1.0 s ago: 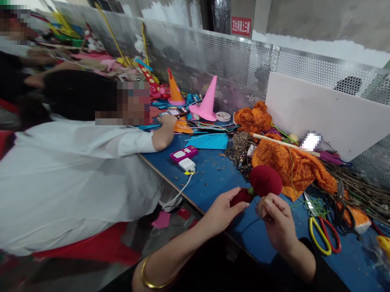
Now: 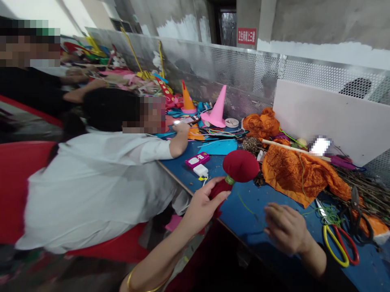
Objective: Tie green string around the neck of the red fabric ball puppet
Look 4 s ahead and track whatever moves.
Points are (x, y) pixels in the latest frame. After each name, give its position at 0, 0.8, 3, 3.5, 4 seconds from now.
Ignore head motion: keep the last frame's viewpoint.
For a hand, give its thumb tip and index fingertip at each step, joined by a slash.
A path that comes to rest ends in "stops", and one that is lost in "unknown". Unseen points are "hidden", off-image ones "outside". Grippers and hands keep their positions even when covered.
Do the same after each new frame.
red fabric ball puppet on a stick: (239, 167) (221, 172) hidden hidden (257, 187)
green string: (247, 208) (251, 200) hidden hidden (307, 193)
orange patterned fabric sheet: (299, 174) (299, 174) (290, 165) (293, 158) (301, 160)
left hand: (231, 189)/(229, 178) (209, 197)/(210, 184) unknown
right hand: (267, 228)/(262, 224) (272, 176)/(273, 189) (286, 159)/(287, 159) (285, 135)/(285, 136) (313, 189)/(313, 188)

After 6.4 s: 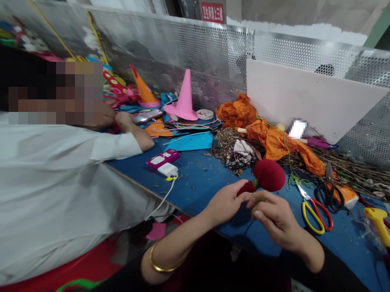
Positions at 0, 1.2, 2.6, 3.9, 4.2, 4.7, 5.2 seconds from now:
red fabric ball puppet on a stick: (268, 176) (267, 207) (273, 196) (267, 185) (268, 188) (266, 183) (272, 188)
green string: (255, 187) (299, 180) (289, 172) (259, 201) (260, 204) stops
left hand: (250, 193)/(253, 190) (256, 212)/(260, 208) (250, 214)/(252, 201) (259, 211)/(251, 211) (258, 210)/(252, 209) (253, 213)/(252, 209) (255, 206)/(251, 212)
right hand: (257, 211)/(254, 224) (269, 197)/(273, 206) (279, 183)/(280, 189) (262, 201)/(262, 221) (264, 204)/(263, 227) (271, 192)/(269, 212) (261, 201)/(259, 221)

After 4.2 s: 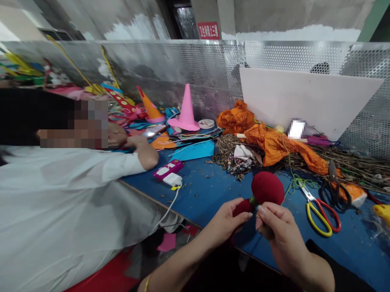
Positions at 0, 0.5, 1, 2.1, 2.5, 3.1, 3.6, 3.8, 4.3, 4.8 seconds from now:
red fabric ball puppet on a stick: (266, 189) (264, 184) (271, 190) (266, 223) (265, 222) (265, 207) (256, 181) (250, 177) (260, 187) (256, 178)
green string: (255, 205) (257, 201) (257, 204) (266, 215) (264, 214) (270, 185) (245, 200) (241, 200) (249, 206) (248, 199)
left hand: (256, 212)/(251, 211) (251, 215)/(251, 211) (254, 209)/(251, 214) (255, 229)/(259, 219) (253, 228)/(258, 220) (244, 221)/(246, 211) (241, 204)/(241, 203) (237, 202)/(239, 199) (248, 216)/(247, 218) (250, 206)/(246, 202)
right hand: (258, 205)/(259, 228) (265, 192)/(265, 213) (255, 202)/(256, 223) (258, 193)/(257, 207) (258, 195)/(254, 206) (287, 169)/(285, 177) (245, 215)/(243, 215) (247, 221)/(243, 228) (251, 206)/(255, 224) (263, 196)/(260, 211)

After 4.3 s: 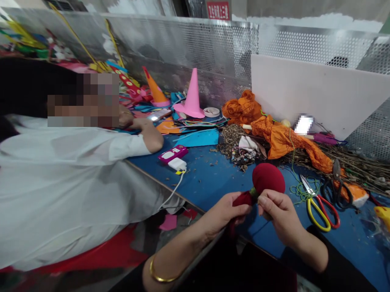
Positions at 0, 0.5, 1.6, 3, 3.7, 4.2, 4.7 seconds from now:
red fabric ball puppet on a stick: (267, 179) (262, 170) (272, 172) (264, 179) (260, 174) (252, 169) (255, 171)
green string: (256, 196) (255, 190) (260, 184) (253, 193) (251, 189) stops
left hand: (255, 206)/(252, 208) (256, 196)/(251, 193) (276, 189)/(271, 178) (254, 210)/(251, 208) (253, 198)/(252, 195) (246, 193)/(240, 196) (248, 196)/(244, 199)
right hand: (258, 196)/(260, 215) (271, 189)/(266, 203) (262, 191)/(263, 189) (254, 195)/(257, 196) (253, 193)/(257, 194) (259, 186)/(253, 193) (256, 196)/(254, 202)

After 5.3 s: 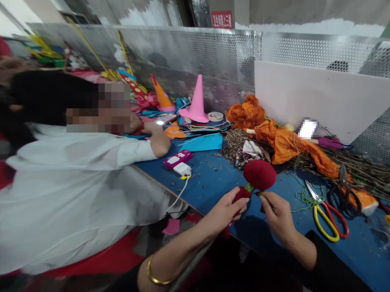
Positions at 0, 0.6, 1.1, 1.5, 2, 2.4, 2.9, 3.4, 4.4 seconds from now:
red fabric ball puppet on a stick: (258, 175) (255, 172) (277, 197) (294, 241) (285, 228) (271, 198) (255, 179) (262, 183) (287, 234)
green string: (255, 191) (251, 190) (270, 213) (281, 225) (265, 219) (252, 209) (251, 199) (258, 199) (273, 228)
left hand: (253, 198)/(249, 198) (245, 193)/(242, 195) (259, 223)/(259, 224) (263, 246)/(263, 244) (250, 240)/(255, 230) (247, 219)/(251, 208) (248, 205)/(245, 203) (252, 206)/(251, 208) (258, 238)/(257, 236)
right hand: (261, 198)/(256, 202) (264, 201)/(257, 212) (273, 217)/(256, 222) (273, 197)/(265, 205) (266, 198)/(262, 206) (264, 189)/(259, 192) (268, 217)/(264, 237) (267, 202)/(266, 223) (268, 204)/(261, 216)

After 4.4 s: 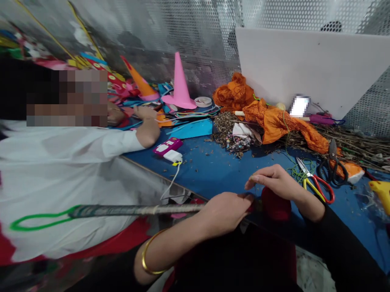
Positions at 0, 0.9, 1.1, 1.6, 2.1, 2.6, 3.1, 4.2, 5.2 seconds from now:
red fabric ball puppet on a stick: (275, 204) (245, 159) (234, 155) (252, 163) (252, 168) (270, 207) (272, 211) (249, 165) (247, 163)
green string: (257, 198) (238, 176) (236, 174) (243, 178) (241, 180) (255, 199) (255, 201) (238, 181) (240, 176)
left hand: (247, 210)/(248, 208) (235, 185)/(236, 180) (232, 179)/(229, 179) (244, 186)/(242, 190) (240, 188)/(237, 192) (246, 207)/(247, 204) (237, 213)/(249, 205) (236, 190)/(234, 187) (240, 186)/(237, 189)
right hand: (251, 177)/(246, 189) (250, 171)/(256, 184) (248, 180)/(250, 194) (248, 175)/(249, 193) (242, 181)/(243, 200) (244, 184)/(245, 199) (250, 181)/(249, 190) (255, 168)/(253, 178) (250, 174)/(249, 190)

